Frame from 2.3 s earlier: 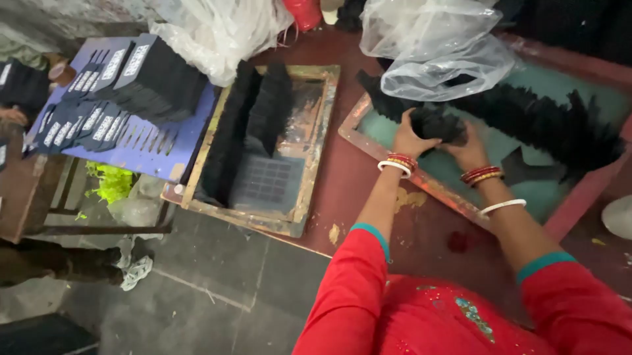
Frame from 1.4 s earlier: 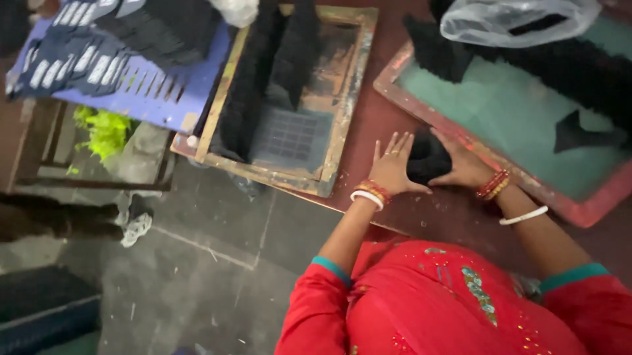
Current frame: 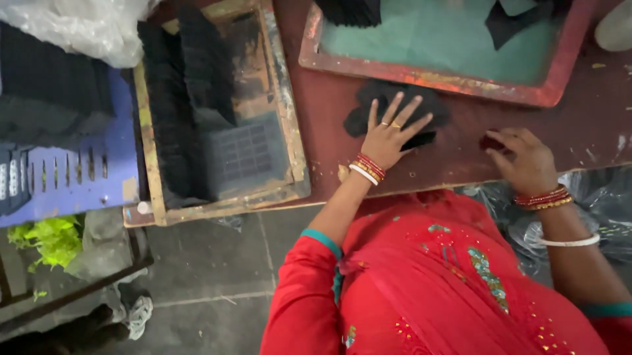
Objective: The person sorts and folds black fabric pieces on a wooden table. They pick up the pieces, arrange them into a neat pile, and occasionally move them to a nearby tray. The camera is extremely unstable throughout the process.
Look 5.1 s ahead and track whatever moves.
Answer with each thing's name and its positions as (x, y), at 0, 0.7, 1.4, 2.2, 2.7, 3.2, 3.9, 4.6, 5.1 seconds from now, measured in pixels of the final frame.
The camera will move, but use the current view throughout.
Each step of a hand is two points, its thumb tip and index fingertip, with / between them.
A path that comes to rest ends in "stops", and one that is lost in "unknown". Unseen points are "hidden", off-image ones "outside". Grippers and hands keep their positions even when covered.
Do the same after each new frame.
small dark red pad: (492, 144) (514, 148) (497, 143) (479, 137) (481, 135) (531, 111) outside hidden hidden
white plastic bottle: (616, 28) (616, 28) (616, 28) (616, 28) (616, 28) (616, 28) outside outside (614, 56)
black fabric cutout: hidden (438, 148) (450, 158) (338, 167) (335, 169) stops
left hand: (416, 149)/(425, 109) (429, 167)/(412, 144) (445, 167)/(435, 154) (348, 171)/(339, 168) (346, 124)/(360, 104) (410, 160)/(407, 149) outside outside (442, 162)/(431, 148)
right hand: (491, 154)/(491, 135) (517, 158)/(518, 143) (456, 159)/(445, 152) (486, 141)/(482, 136) (488, 138)/(486, 131) (551, 117)/(552, 108) outside outside (537, 107)/(527, 100)

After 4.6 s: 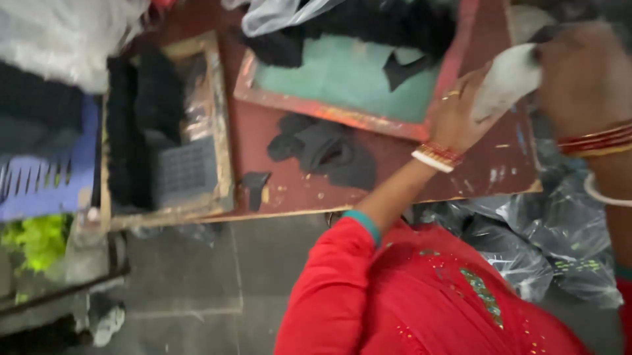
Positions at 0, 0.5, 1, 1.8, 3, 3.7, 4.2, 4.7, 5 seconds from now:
white plastic bottle: (504, 84) (425, 100) stops
black fabric cutout: hidden (365, 165) (355, 164) (256, 168) (248, 168) stops
black fabric cutout: hidden hidden hidden (356, 174) (353, 166) (351, 162) (337, 160) (350, 165) (333, 165)
left hand: (495, 108)/(484, 71) (358, 182)/(349, 169) (348, 179)/(340, 167) (264, 183)/(248, 181) (333, 186)/(339, 173) (349, 180)/(340, 169) (341, 173)/(330, 167) (345, 180)/(339, 165) (331, 183)/(325, 176)
right hand: (557, 61)/(556, 60) (418, 135)/(410, 129) (377, 176)/(373, 172) (391, 162)/(386, 157) (398, 162)/(393, 156) (371, 177)/(364, 174) (354, 171)/(351, 167) (391, 175)/(385, 168) (393, 165)/(389, 160)

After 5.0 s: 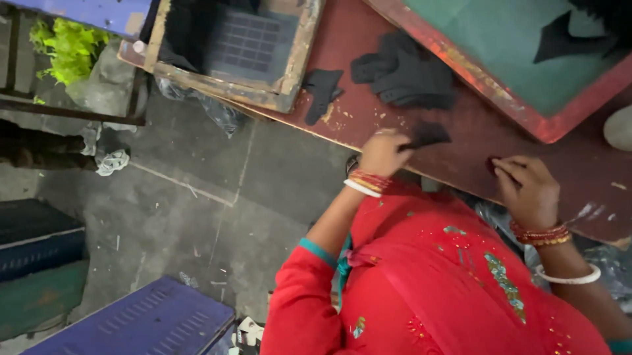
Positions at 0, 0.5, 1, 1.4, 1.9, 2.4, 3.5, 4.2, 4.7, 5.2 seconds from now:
small dark red pad: (493, 164) (492, 165) (506, 166) (499, 162) (491, 158) hidden (496, 147) hidden hidden hidden
black fabric cutout: (427, 135) (321, 90) (329, 86) (329, 86) (329, 86) hidden hidden hidden hidden hidden
black fabric cutout: hidden hidden (463, 127) (444, 137) (364, 93) (330, 86) hidden hidden hidden hidden
black fabric cutout: hidden hidden hidden hidden (460, 133) (457, 128) (328, 89) stops
black fabric cutout: hidden hidden hidden hidden hidden hidden (467, 114) (470, 135) (458, 155) (458, 155)
left hand: (407, 151)/(404, 140) (371, 91)/(356, 76) (440, 155)/(450, 142) (432, 152)/(435, 134) (367, 120)/(355, 109) (449, 149)/(443, 130) (463, 137)/(453, 120) (452, 155)/(450, 134) (433, 143)/(431, 125) (434, 148)/(430, 130)
right hand: (499, 169)/(498, 162) (498, 170)/(498, 163) (509, 173)/(508, 162) (452, 141)/(449, 133) (494, 164)/(491, 157) (467, 144)/(464, 138) (501, 156)/(499, 149) (480, 160)/(477, 153) (463, 144)/(461, 135) (472, 151)/(467, 143)

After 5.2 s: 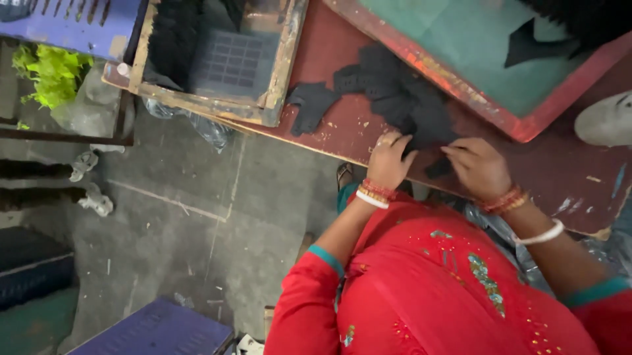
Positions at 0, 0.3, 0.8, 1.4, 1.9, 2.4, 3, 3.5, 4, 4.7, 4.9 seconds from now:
small dark red pad: hidden (480, 140) (484, 135) (489, 129) hidden hidden hidden hidden (532, 150) (511, 143) (508, 143)
black fabric cutout: (439, 167) (457, 149) (460, 150) (464, 152) (471, 165) (471, 165) (471, 165) (471, 165) (476, 153) (441, 157) (430, 159)
left hand: (415, 154)/(410, 137) (441, 159)/(429, 139) (413, 157)/(410, 138) (445, 155)/(433, 128) (412, 156)/(408, 139) (420, 160)/(411, 143) (395, 160)/(389, 140) (399, 165)/(394, 146) (460, 172)/(445, 128) (422, 177)/(435, 151) (412, 184)/(427, 159)
right hand: (451, 154)/(446, 147) (482, 145)/(481, 139) (421, 144)/(416, 136) (492, 133)/(492, 127) (425, 151)/(420, 144) (462, 150)/(460, 143) (421, 155)/(417, 147) (444, 154)/(441, 150) (539, 159)/(539, 150) (518, 150)/(517, 143) (516, 151)/(515, 144)

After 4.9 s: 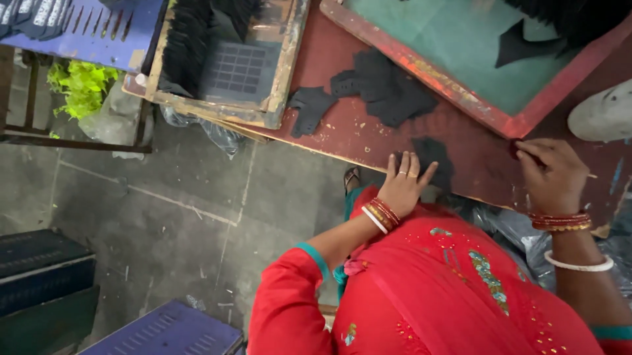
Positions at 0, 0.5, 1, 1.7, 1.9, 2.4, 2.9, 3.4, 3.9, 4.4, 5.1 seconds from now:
stack of black fabric pieces: (385, 89) (385, 89) (387, 80) (387, 104) stops
small dark red pad: (515, 148) (511, 147) (505, 147) (485, 156) (479, 159) (466, 165) (467, 160) stops
black fabric cutout: (433, 162) (317, 105) (316, 110) (316, 110) (316, 110) hidden hidden hidden hidden hidden hidden
black fabric cutout: hidden hidden hidden (422, 158) (420, 157) (339, 110) (337, 109) hidden hidden hidden hidden
black fabric cutout: hidden hidden hidden hidden hidden hidden (425, 146) (338, 113) (334, 107) hidden hidden
left hand: (419, 188)/(434, 162) (323, 133)/(317, 107) (420, 113)/(406, 88) (420, 168)/(421, 152) (419, 167)/(420, 153) (357, 135)/(342, 121) (425, 162)/(419, 148) (348, 137)/(331, 126) (429, 162)/(427, 150) (390, 153)/(381, 141) (434, 162)/(431, 147)
right hand: (524, 156)/(522, 149) (519, 154)/(519, 148) (507, 152)/(507, 145) (437, 160)/(435, 153) (435, 159)/(434, 154) (473, 169)/(472, 160) (435, 144)/(429, 138) (473, 161)/(470, 152) (448, 150)/(444, 141) (474, 165)/(472, 159) (448, 143)/(443, 135)

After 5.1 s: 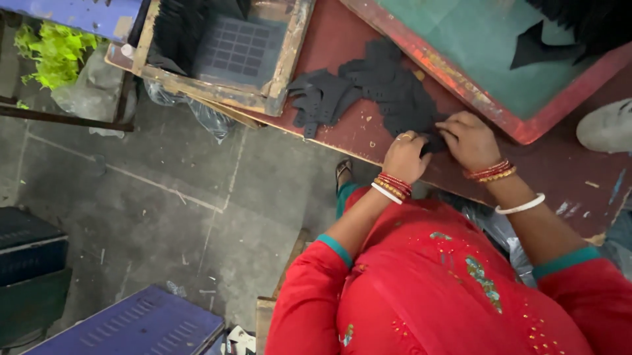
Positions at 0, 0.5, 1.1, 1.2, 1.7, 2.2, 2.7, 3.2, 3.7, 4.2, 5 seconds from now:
black fabric cutout: (433, 141) (350, 107) (332, 99) (332, 99) hidden hidden hidden hidden hidden hidden hidden
black fabric cutout: hidden (434, 136) (431, 146) (429, 144) (330, 99) (326, 100) (326, 100) hidden hidden hidden hidden
black fabric cutout: hidden hidden hidden hidden hidden (437, 136) (427, 144) (322, 91) (317, 82) hidden hidden
left hand: (430, 154)/(427, 139) (360, 129)/(350, 119) (429, 159)/(427, 143) (428, 159)/(427, 142) (337, 122)/(324, 112) (422, 147)/(417, 132) (425, 161)/(424, 145) (329, 108)/(313, 101) (428, 160)/(425, 144) (405, 148)/(399, 133) (425, 161)/(421, 148)
right hand: (445, 135)/(441, 127) (471, 152)/(469, 145) (445, 141)/(442, 134) (443, 144)/(440, 138) (479, 154)/(478, 148) (467, 148)/(464, 139) (441, 150)/(436, 143) (478, 162)/(477, 157) (451, 151)/(447, 143) (467, 165)/(464, 158) (436, 150)/(432, 143)

